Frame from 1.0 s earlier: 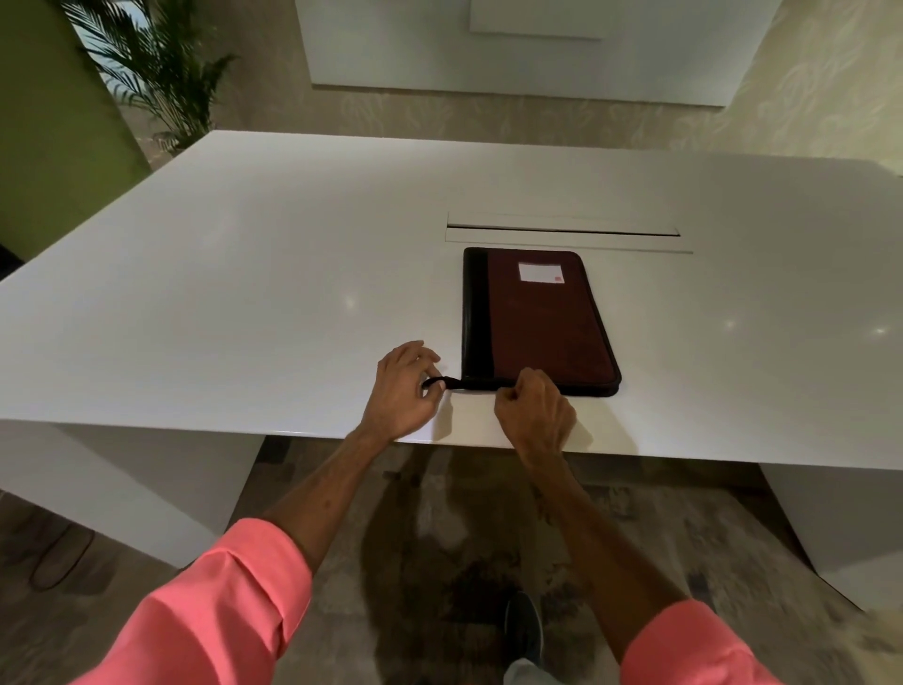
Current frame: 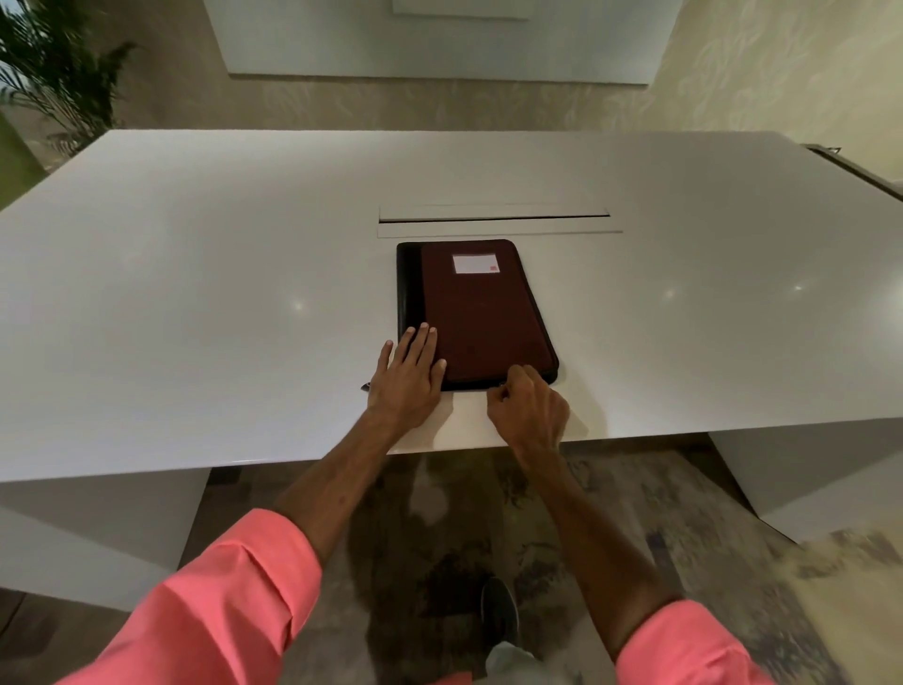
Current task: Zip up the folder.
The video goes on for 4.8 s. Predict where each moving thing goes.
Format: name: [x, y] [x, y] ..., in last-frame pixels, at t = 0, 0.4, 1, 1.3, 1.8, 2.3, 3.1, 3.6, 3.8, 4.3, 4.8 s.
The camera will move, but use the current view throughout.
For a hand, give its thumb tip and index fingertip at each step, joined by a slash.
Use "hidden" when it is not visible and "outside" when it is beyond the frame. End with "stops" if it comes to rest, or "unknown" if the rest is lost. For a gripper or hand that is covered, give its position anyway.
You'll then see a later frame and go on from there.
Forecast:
left hand: [439, 360]/[429, 329] [439, 361]/[429, 330] [497, 324]/[483, 301] [496, 328]/[484, 303] [496, 331]/[484, 303] [495, 330]/[485, 302] [455, 274]/[444, 257] [445, 275]/[411, 252] stops
right hand: [502, 392]/[509, 399] [569, 374]/[574, 381] [564, 375]/[569, 374] [568, 370]/[575, 371] [556, 319]/[563, 324] [542, 281]/[549, 286] [537, 276]/[542, 281] [534, 260]/[539, 263] [529, 250]/[532, 254] [505, 236]/[505, 238] [460, 235]/[463, 234]

